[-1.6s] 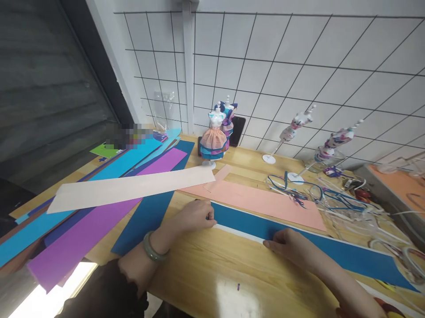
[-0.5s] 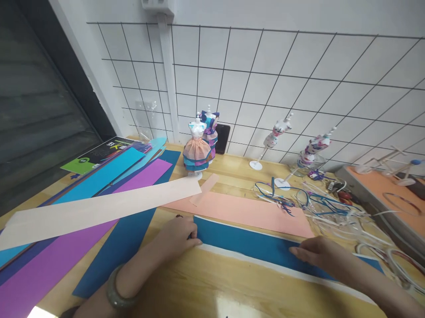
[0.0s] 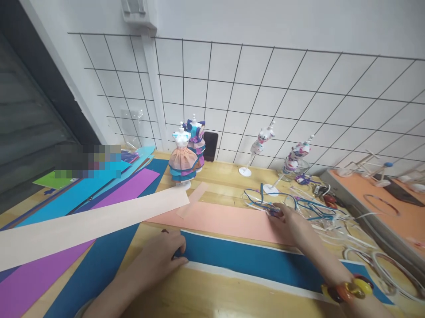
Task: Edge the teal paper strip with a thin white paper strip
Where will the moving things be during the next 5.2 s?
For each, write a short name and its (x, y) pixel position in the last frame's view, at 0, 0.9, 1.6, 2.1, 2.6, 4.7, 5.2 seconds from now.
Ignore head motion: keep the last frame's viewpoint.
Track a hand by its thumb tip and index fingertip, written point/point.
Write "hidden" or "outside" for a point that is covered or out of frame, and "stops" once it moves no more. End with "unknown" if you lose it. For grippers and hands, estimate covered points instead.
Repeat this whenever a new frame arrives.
teal paper strip: (272, 263) (295, 268) stops
thin white paper strip: (272, 284) (305, 289) (310, 287) stops
thin roll of white tape: (360, 262) (360, 262) (360, 262) (360, 262) (360, 262) hidden (390, 270)
thicker roll of white tape: (395, 274) (395, 274) (395, 274) (395, 274) (395, 274) hidden (381, 304)
tangle of blue and white paper trimmings: (271, 208) (271, 208) (272, 208) (276, 204) hidden (328, 209) (328, 209)
left hand: (183, 258)/(181, 257) (197, 250)/(196, 255) (247, 253)/(249, 263) (251, 235)/(253, 241) (252, 234)/(251, 228) (251, 235)/(252, 230) (255, 235)/(254, 231)
right hand: (274, 217)/(273, 208) (348, 247)/(345, 248) (282, 216)/(278, 212) (290, 202)/(286, 208) unknown

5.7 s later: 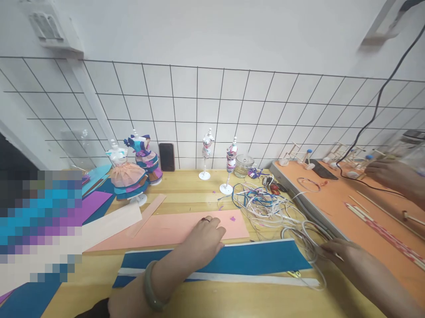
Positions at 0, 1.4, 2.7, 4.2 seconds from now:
thin roll of white tape: (317, 237) (360, 213) hidden hidden
thicker roll of white tape: (311, 270) (306, 245) (293, 258) (293, 258)
left hand: (221, 244)/(221, 241) (297, 252)/(298, 239) (263, 217)/(268, 228) (172, 313)/(171, 312)

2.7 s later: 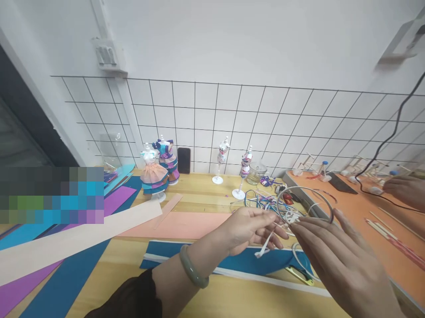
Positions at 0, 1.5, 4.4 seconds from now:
thin roll of white tape: (305, 207) (236, 261) (238, 225)
left hand: (278, 214)/(282, 225) (205, 275)/(203, 276) unknown
right hand: (307, 249)/(292, 231) (217, 271)/(226, 286) (253, 237)/(248, 231)

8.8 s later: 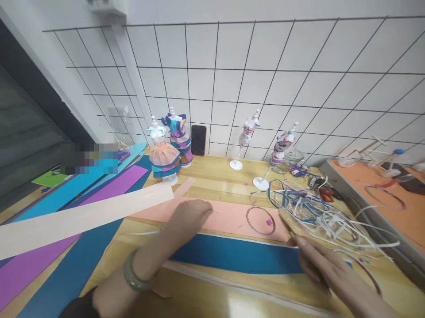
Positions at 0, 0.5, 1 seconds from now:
yellow and black scissors: (302, 250) (303, 223) (309, 233)
left hand: (210, 210)/(211, 216) (116, 165)/(117, 156) (124, 184)/(120, 184)
right hand: (294, 239)/(297, 257) (303, 232)/(312, 240) (253, 231)/(257, 232)

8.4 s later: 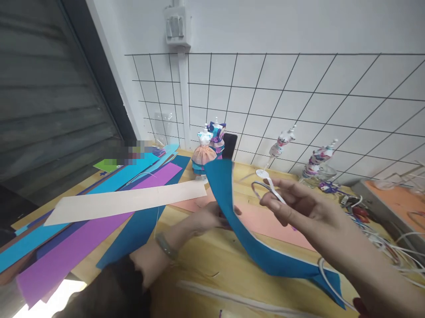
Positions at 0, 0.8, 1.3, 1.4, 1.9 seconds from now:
teal paper strip: (259, 254) (245, 249) (243, 254) (244, 265) (234, 245)
thin roll of white tape: (267, 193) (276, 231) (303, 240) (303, 239) (291, 236)
left hand: (233, 226)/(235, 213) (247, 207)/(248, 180) (245, 190)/(243, 192) (234, 186)/(233, 187) (194, 192)/(194, 189)
right hand: (268, 202)/(264, 187) (267, 263)/(254, 238) (291, 278)/(280, 248) (291, 272)/(283, 244) (279, 252)/(275, 234)

